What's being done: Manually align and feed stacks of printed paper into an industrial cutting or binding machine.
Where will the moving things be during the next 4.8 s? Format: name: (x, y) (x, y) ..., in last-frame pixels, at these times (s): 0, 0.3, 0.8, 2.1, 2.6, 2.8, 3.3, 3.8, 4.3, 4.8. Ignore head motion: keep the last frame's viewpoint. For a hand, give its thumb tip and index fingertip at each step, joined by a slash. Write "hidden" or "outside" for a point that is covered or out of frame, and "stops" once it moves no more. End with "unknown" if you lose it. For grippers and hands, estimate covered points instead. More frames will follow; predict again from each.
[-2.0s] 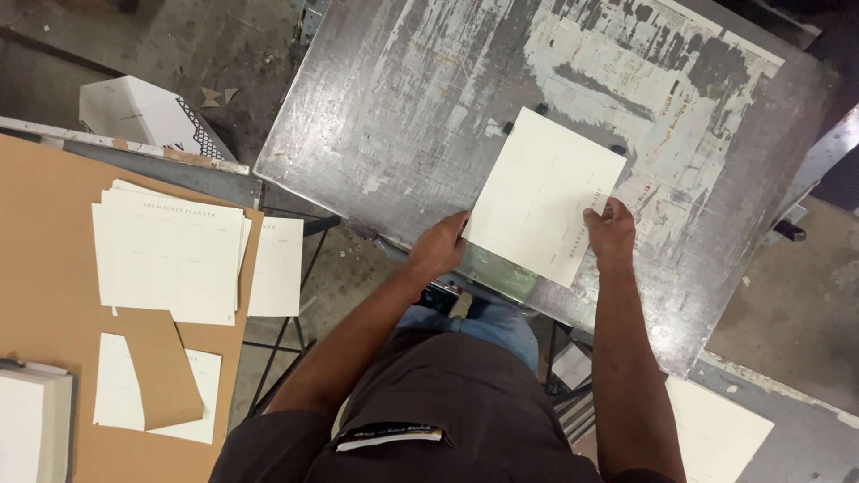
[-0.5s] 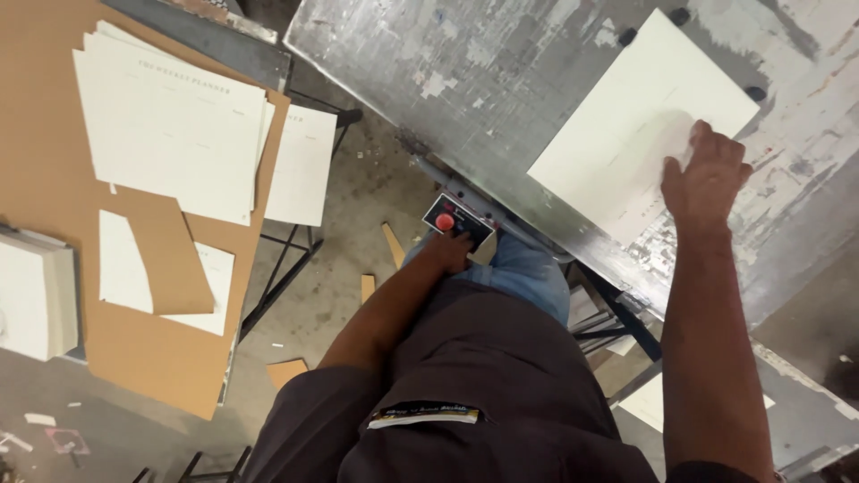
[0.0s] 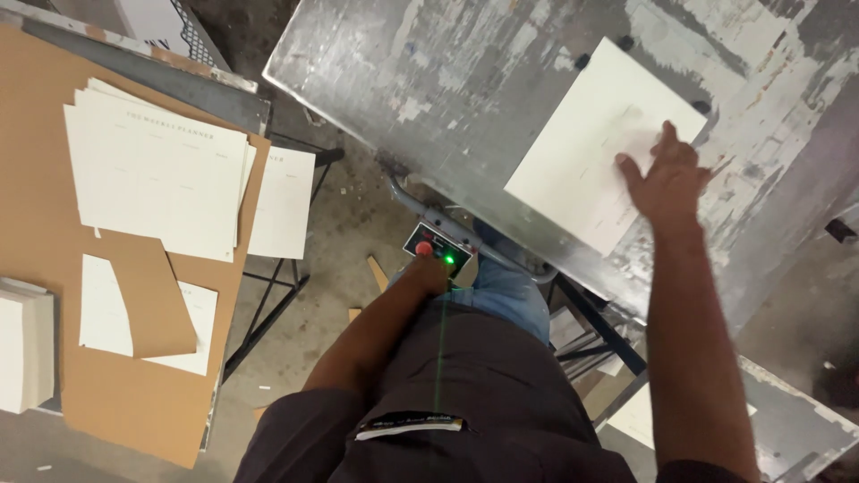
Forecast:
white printed planner sheet: (605, 145) (704, 86) (704, 86) (704, 86) (704, 86) (704, 86) (642, 175) (624, 179) (552, 226) (255, 145)
left hand: (447, 281)/(448, 272) (413, 263)/(412, 254) (384, 253)/(381, 244) (402, 242)/(400, 233) (502, 226)/(499, 205) (513, 227)/(507, 196) (509, 218)/(507, 195) (502, 213)/(498, 195) (483, 241)/(488, 242) (268, 226)/(264, 224)
right hand: (622, 161)/(674, 122) (768, 96)/(854, 36) (573, 299)/(584, 282) (588, 278)/(593, 263) (660, 269)/(617, 267) (648, 263)/(610, 262) (629, 251)/(616, 262) (613, 261)/(613, 258) (568, 299)/(563, 297) (571, 287)/(569, 277)

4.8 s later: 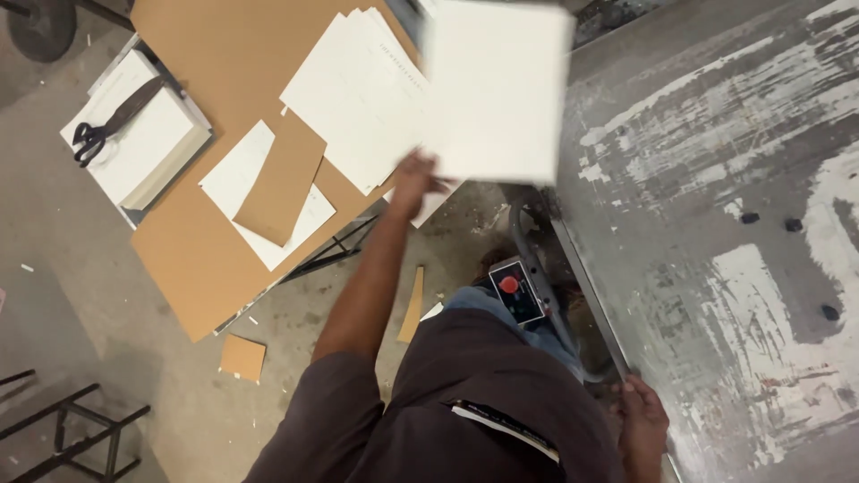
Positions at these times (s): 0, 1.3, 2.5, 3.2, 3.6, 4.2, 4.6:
white printed planner sheet: (494, 91) (402, 93) stops
white printed planner sheet: outside outside outside outside outside (688, 321) (710, 341)
left hand: (433, 157)/(424, 154) (489, 248)/(490, 240) (490, 254)/(493, 244) (488, 255)/(488, 247) (619, 335)/(608, 335) (617, 331)/(611, 342) (621, 346)/(605, 348)
right hand: (628, 388)/(628, 379) outside outside outside outside (656, 409)/(664, 411) (700, 413)/(723, 405)

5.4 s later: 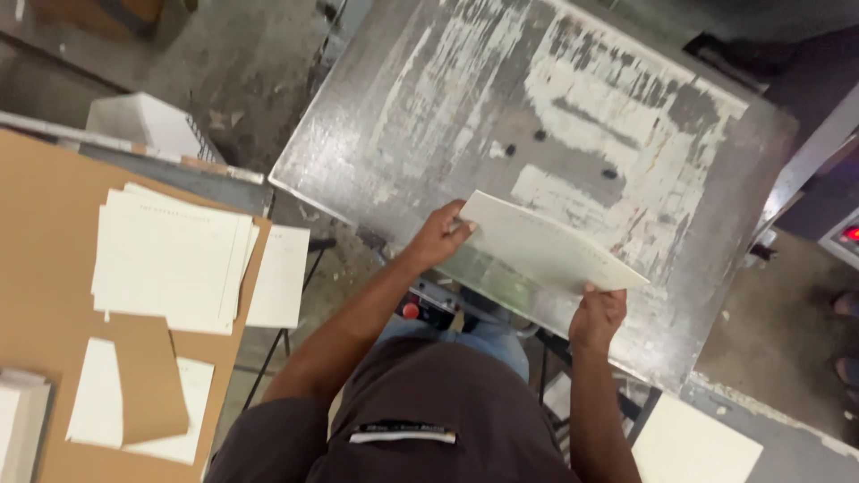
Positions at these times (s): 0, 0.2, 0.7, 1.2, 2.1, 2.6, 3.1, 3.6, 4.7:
white printed planner sheet: (550, 246) (550, 256) (546, 256) (535, 266) (542, 210) (540, 211) (540, 211) (537, 210) (549, 200)
left hand: (473, 227)/(476, 213) (470, 232)/(475, 218) (465, 240)/(470, 228) (468, 234)/(475, 222) (479, 243)/(478, 222) (474, 252)/(472, 218) (472, 255)/(470, 218) (452, 253)/(448, 222) (440, 332)/(442, 322)
right hand: (587, 283)/(604, 266) (583, 287)/(603, 267) (591, 290)/(610, 268) (606, 288)/(607, 273) (570, 267)/(566, 258) (574, 250)/(579, 238) (576, 249)/(585, 234) (567, 240)/(576, 234) (563, 229)/(598, 202)

